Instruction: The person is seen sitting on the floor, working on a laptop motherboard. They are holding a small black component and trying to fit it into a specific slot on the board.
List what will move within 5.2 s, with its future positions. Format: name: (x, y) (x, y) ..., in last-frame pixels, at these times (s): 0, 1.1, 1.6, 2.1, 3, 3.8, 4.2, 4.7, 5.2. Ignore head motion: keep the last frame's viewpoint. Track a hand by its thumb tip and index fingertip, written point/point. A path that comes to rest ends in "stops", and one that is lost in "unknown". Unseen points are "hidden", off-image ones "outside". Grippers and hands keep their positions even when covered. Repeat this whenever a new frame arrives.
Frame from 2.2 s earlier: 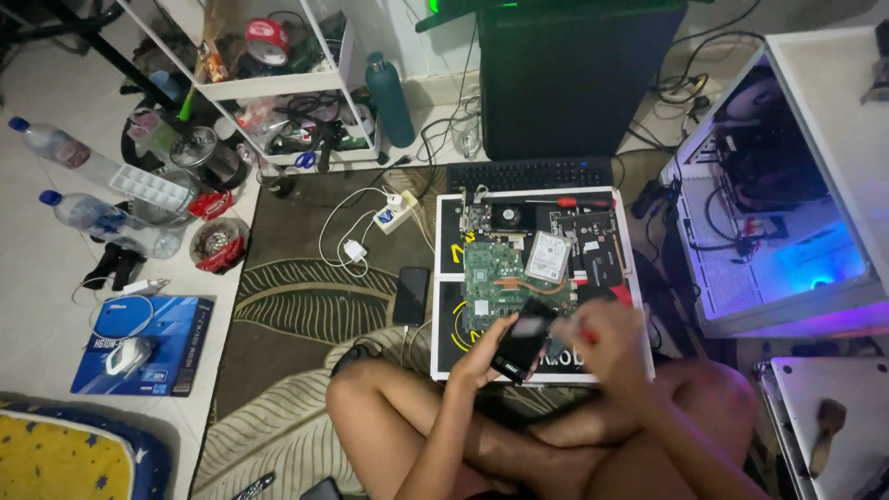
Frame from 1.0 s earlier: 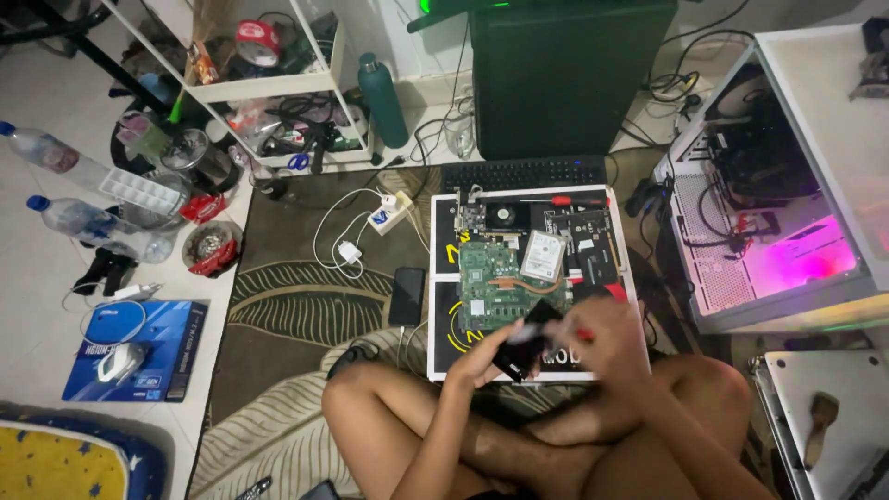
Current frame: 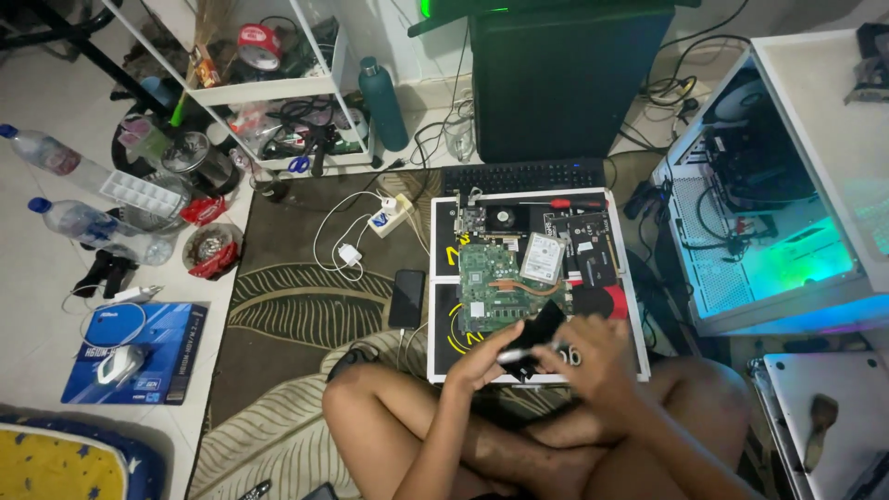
black finned heatsink: (531, 340) (525, 341) (527, 336) (525, 330) (509, 317) (507, 324) (512, 327) stops
red-handled toothbrush: (547, 349) (575, 318) (548, 347) (597, 308) (576, 304) (565, 329) (551, 346) (561, 326) (552, 345)
left hand: (520, 323)/(538, 320) (519, 315)/(541, 324) (517, 316)/(537, 325) (511, 302)/(541, 317) (492, 307)/(520, 308) (496, 316)/(512, 311) (504, 317)/(508, 306) stops
right hand: (539, 346)/(559, 338) (564, 317)/(589, 316) (537, 347)/(560, 342) (592, 304)/(611, 310) (581, 323)/(575, 309) (568, 334)/(565, 323) (559, 343)/(557, 335) (560, 338)/(562, 325) (557, 341)/(556, 329)

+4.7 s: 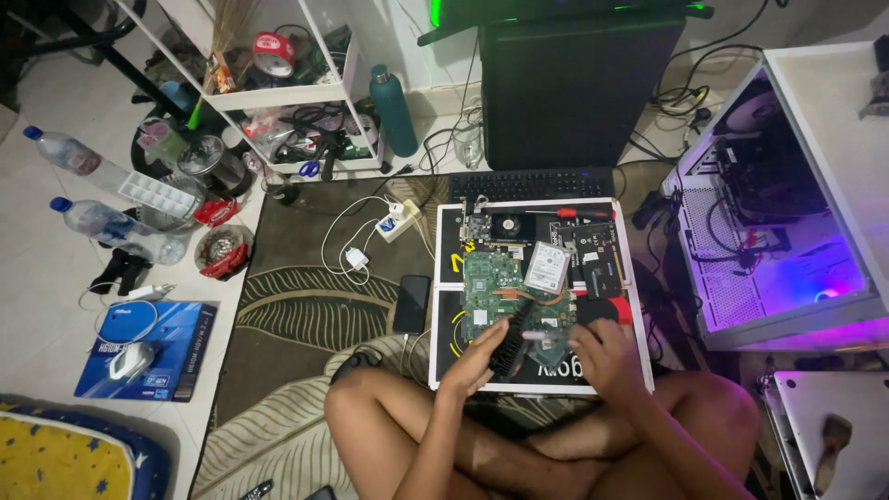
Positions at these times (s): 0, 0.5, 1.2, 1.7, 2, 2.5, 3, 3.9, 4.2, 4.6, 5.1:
red-handled toothbrush: (567, 337) (557, 357) (559, 355) (579, 332) (573, 338) (561, 349) (573, 335) (560, 348) (555, 354) (569, 334) (553, 359)
left hand: (504, 325)/(515, 318) (510, 324)/(520, 317) (517, 324)/(513, 310) (493, 309)/(529, 319) (501, 319)/(519, 313) (513, 321)/(521, 307) (507, 326)/(521, 308) (514, 326)/(524, 312) (512, 329)/(520, 314) (517, 333)/(527, 317) (513, 323)/(525, 314)

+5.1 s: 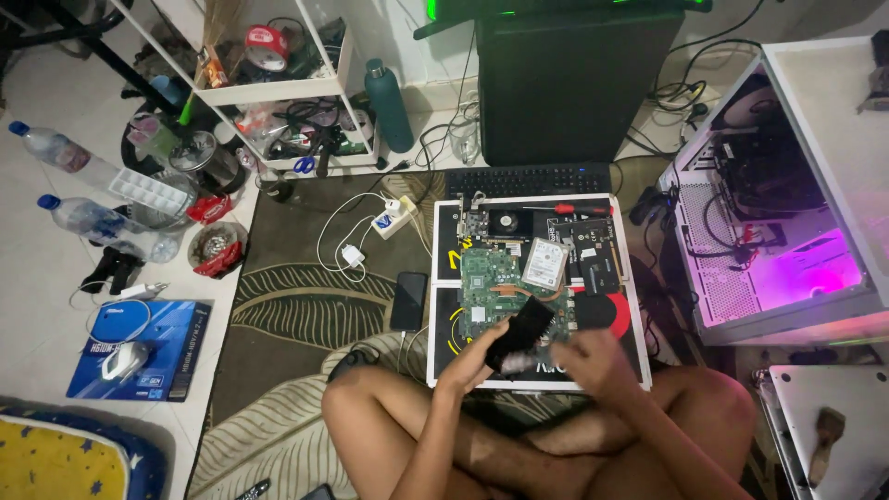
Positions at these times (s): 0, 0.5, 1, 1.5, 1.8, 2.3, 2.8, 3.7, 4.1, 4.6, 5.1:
red-handled toothbrush: (550, 356) (573, 323) (551, 353) (575, 317) (575, 321) (549, 360) (573, 320) (556, 347) (570, 317) (554, 345) (553, 345)
right hand: (557, 348)/(564, 339) (574, 335)/(575, 324) (559, 346)/(563, 343) (574, 332)/(575, 322) (576, 338)/(577, 326) (557, 353)/(561, 346) (574, 334)/(576, 323) (564, 348)/(560, 335) (573, 335)/(572, 327) (559, 344)/(560, 337) (561, 345)/(562, 338)

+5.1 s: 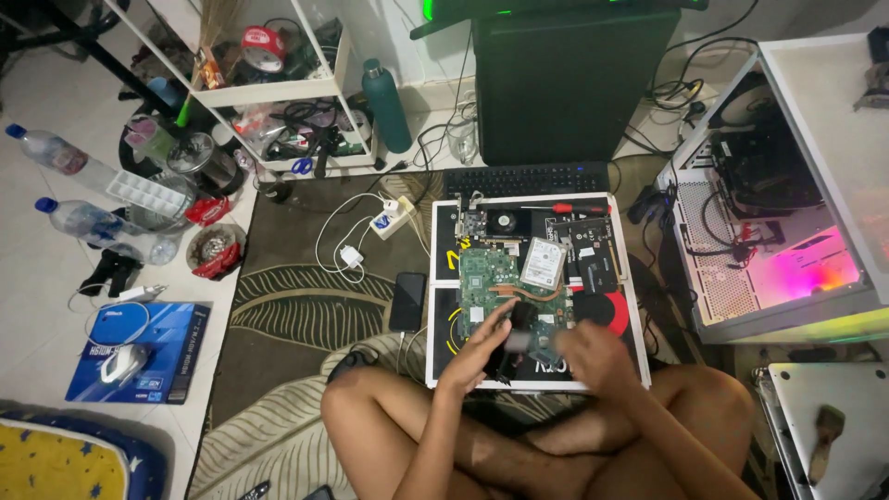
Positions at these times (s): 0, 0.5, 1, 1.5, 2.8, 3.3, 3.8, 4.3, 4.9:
red-handled toothbrush: (553, 343) (555, 337) (548, 356) (546, 362) (556, 342) (556, 344) (563, 332) (552, 348) (547, 354)
right hand: (561, 343)/(561, 336) (558, 349)/(556, 337) (552, 359)/(548, 346) (550, 357)/(548, 346) (562, 340)/(562, 335) (565, 340)/(565, 330) (565, 338)/(564, 328) (560, 348)/(555, 336) (552, 351)/(554, 340)

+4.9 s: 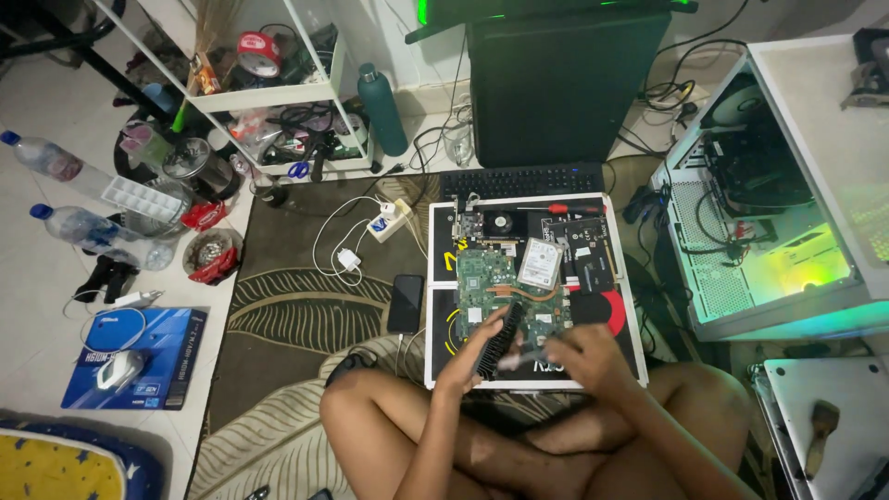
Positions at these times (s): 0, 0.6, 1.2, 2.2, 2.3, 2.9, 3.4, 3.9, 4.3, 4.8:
red-handled toothbrush: (545, 354) (548, 347) (549, 345) (557, 334) (552, 340) (555, 333) (552, 340) (562, 329) (546, 349) (555, 328)
right hand: (549, 351)/(551, 340) (553, 346)/(551, 334) (556, 347)/(548, 337) (552, 344)/(551, 334) (553, 345)/(552, 334) (555, 341)/(554, 331) (554, 342)/(553, 328) (562, 332)/(562, 318) (548, 344)/(554, 333) (558, 334)/(555, 320)

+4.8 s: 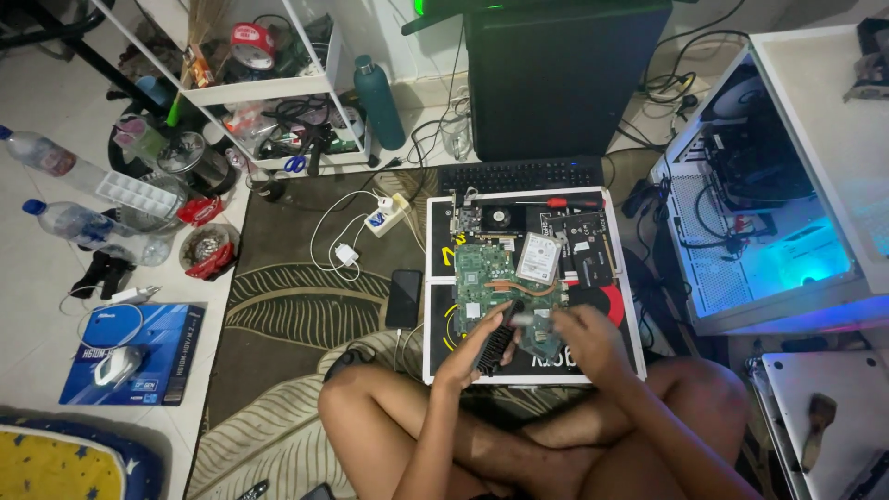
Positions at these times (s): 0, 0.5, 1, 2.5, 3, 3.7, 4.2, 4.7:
red-handled toothbrush: (554, 322) (553, 330) (558, 323) (551, 337) (554, 333) (534, 350) (540, 341) (551, 327)
right hand: (557, 328)/(554, 315) (556, 334)/(549, 321) (558, 333)/(554, 322) (558, 337)/(544, 327) (560, 334)/(552, 324) (554, 354)/(540, 339) stops

